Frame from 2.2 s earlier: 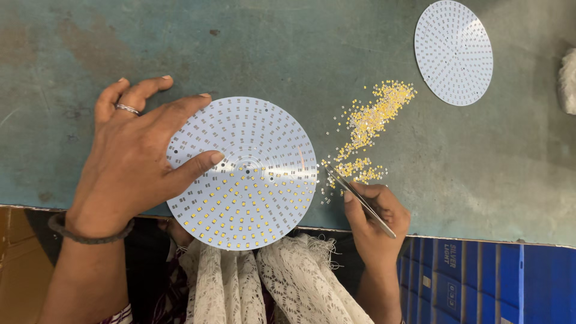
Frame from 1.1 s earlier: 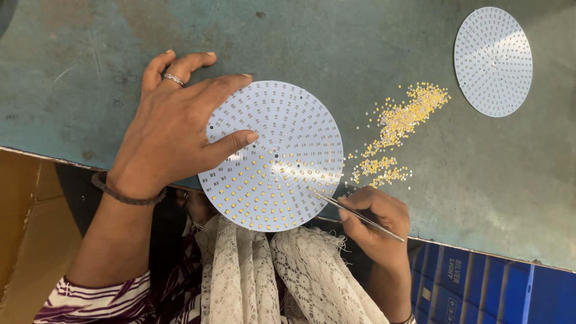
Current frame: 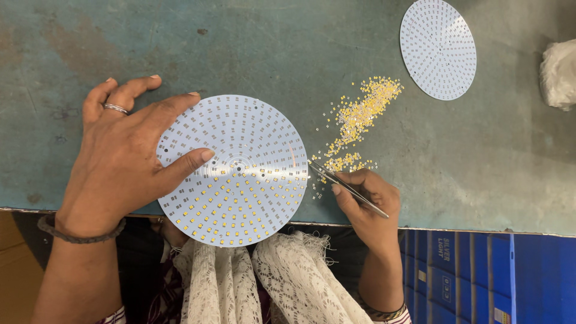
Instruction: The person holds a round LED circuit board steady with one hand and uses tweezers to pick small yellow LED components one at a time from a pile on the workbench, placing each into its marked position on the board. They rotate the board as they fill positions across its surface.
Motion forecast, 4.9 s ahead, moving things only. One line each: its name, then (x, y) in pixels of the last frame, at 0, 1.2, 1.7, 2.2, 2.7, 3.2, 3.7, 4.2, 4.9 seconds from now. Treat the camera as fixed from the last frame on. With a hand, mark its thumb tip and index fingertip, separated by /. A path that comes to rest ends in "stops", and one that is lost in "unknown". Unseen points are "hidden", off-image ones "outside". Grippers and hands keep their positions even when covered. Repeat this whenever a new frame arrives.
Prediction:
round white LED circuit board: (232, 170) (238, 167) (230, 170) (221, 172) (229, 169) (231, 169) (219, 171) stops
metal tweezers: (349, 189) (329, 233) (358, 234) (355, 223) (341, 238) (324, 244) (371, 220) (358, 232) (357, 220)
left hand: (210, 156)/(194, 103) (217, 151)/(200, 97) (207, 156)/(192, 102) (197, 156)/(179, 101) (204, 155)/(188, 102) (209, 155)/(191, 103) (195, 155)/(177, 102) (193, 155)/(172, 102) (193, 155)/(171, 104)
right hand: (336, 186)/(342, 178) (311, 225)/(327, 227) (341, 223)/(352, 223) (339, 212)/(351, 214) (322, 231)/(334, 229) (307, 234)/(321, 235) (362, 204)/(370, 204) (343, 219)/(355, 223) (346, 208)/(353, 208)

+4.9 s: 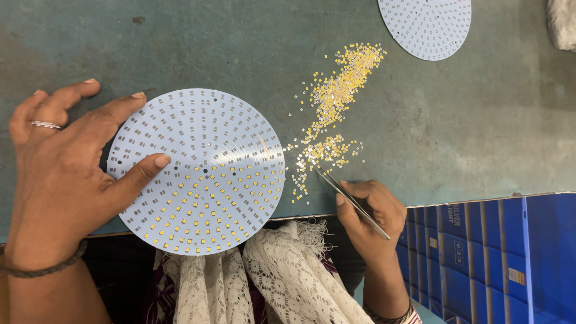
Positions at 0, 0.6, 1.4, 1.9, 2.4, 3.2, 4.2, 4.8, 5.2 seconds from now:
round white LED circuit board: (196, 172) (206, 167) (204, 167) (203, 167) (203, 167) (206, 166) stops
metal tweezers: (353, 202) (327, 230) (343, 224) (335, 225) (336, 224) (322, 238) (339, 227) (340, 228) (334, 236)
small yellow LED chip: hidden hidden (297, 198) (291, 196) (291, 197) (276, 210) hidden hidden hidden
left hand: (168, 157)/(135, 106) (178, 155)/(149, 98) (175, 151)/(145, 97) (176, 153)/(144, 99) (175, 154)/(145, 99) stops
right hand: (340, 191)/(348, 190) (307, 222)/(321, 220) (323, 217)/(335, 211) (317, 221)/(327, 211) (317, 220)/(330, 211) (305, 229)/(318, 230) (322, 220)/(335, 215) (322, 221)/(333, 213) (316, 223)/(327, 224)

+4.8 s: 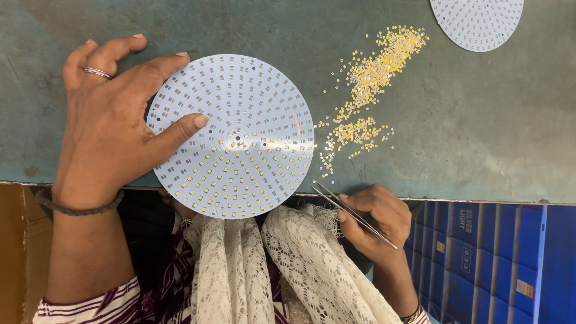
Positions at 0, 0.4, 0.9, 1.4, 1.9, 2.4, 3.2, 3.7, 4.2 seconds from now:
metal tweezers: (356, 215) (348, 223) (325, 235) (356, 223) (346, 221) (348, 220) (323, 225) (372, 210) (366, 208)
small yellow LED chip: (314, 182) (309, 186) (289, 195) hidden hidden hidden hidden hidden hidden
small yellow LED chip: hidden hidden hidden (323, 183) (313, 181) (314, 181) (288, 187) hidden hidden
right hand: (337, 207)/(350, 200) (332, 208)/(343, 210) (309, 220)/(320, 222) (339, 207)/(354, 214) (329, 211)/(342, 208) (332, 208)/(347, 210) (308, 212)/(319, 213) (357, 196)/(369, 200) (353, 194)/(365, 200)

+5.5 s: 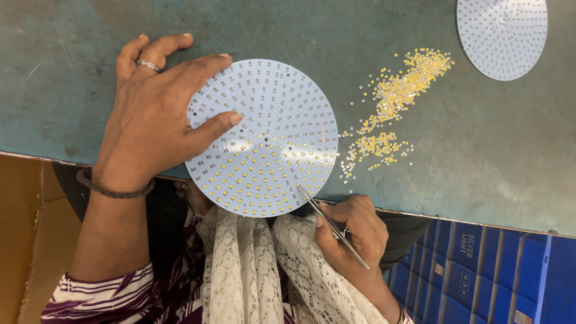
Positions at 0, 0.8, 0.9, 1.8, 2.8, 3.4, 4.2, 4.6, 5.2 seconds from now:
round white LED circuit board: (261, 139) (248, 141) (253, 142) (250, 143) (262, 141) (262, 141) (246, 143) (239, 143) (241, 142)
metal tweezers: (334, 227) (376, 205) (374, 213) (381, 204) (337, 217) (329, 211) (394, 212) (383, 215) (384, 219)
left hand: (239, 118)/(224, 65) (226, 120)/(215, 64) (228, 121)/(216, 70) (226, 122)/(215, 68) (236, 120)/(226, 64) (241, 120)/(227, 65) (223, 122)/(210, 68) (218, 120)/(199, 72) (221, 118)/(204, 69)
right hand: (318, 213)/(333, 217) (367, 190)/(373, 190) (361, 193)/(370, 198) (369, 186)/(374, 187) (322, 205)/(334, 208) (314, 202)/(329, 203) (382, 194)/(389, 193) (370, 201)/(381, 206) (371, 205)/(381, 208)

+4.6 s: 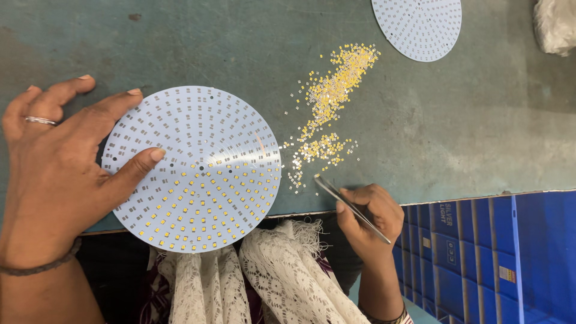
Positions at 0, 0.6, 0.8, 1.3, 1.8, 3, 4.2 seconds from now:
round white LED circuit board: (192, 169) (192, 168) (205, 165) (213, 162) (191, 169) (208, 162) (195, 166)
metal tweezers: (353, 210) (354, 213) (324, 235) (290, 241) (358, 210) (295, 249) (344, 220)
small yellow LED chip: (317, 176) (315, 179) (282, 202) (250, 202) hidden hidden hidden
left hand: (162, 151)/(130, 106) (164, 149)/(133, 102) (170, 148)/(143, 99) (181, 146)/(151, 98) (162, 150)/(132, 101) (174, 146)/(148, 94) (161, 148)/(133, 96)
right hand: (338, 199)/(349, 201) (339, 202)/(349, 204) (306, 221)/(317, 222) (271, 229)/(283, 226) (346, 194)/(353, 195) (277, 238)/(288, 237) (329, 202)/(342, 213)

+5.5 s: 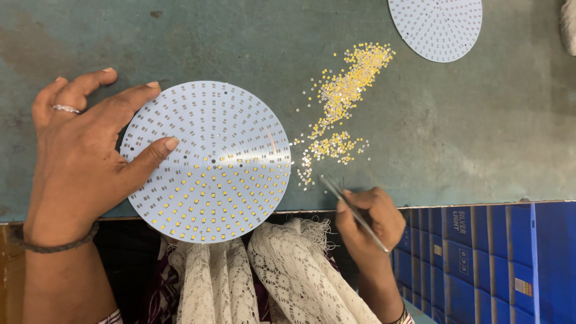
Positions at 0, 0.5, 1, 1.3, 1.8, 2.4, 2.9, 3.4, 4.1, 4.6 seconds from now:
round white LED circuit board: (206, 162) (204, 163) (204, 163) (217, 157) (221, 155) (211, 157) (211, 157) (211, 157) (211, 157) (165, 121)
metal tweezers: (355, 214) (356, 213) (352, 214) (315, 249) (313, 255) (330, 297) (316, 299) (323, 284) (375, 235) (362, 211)
left hand: (174, 142)/(152, 91) (173, 144)/(150, 94) (176, 143)/(151, 94) (183, 138)/(161, 89) (183, 140)/(161, 94) (291, 321)/(293, 281) (265, 308)/(263, 296) (246, 302)/(246, 293) (241, 256)/(242, 253) (102, 175)/(143, 171)
right hand: (341, 198)/(353, 203) (342, 197)/(354, 203) (337, 201)/(350, 207) (300, 236)/(311, 237) (296, 243)/(310, 243) (310, 304)/(314, 280) (296, 312)/(292, 291) (321, 294)/(315, 281) (378, 242)/(373, 224) (353, 219)/(354, 195)

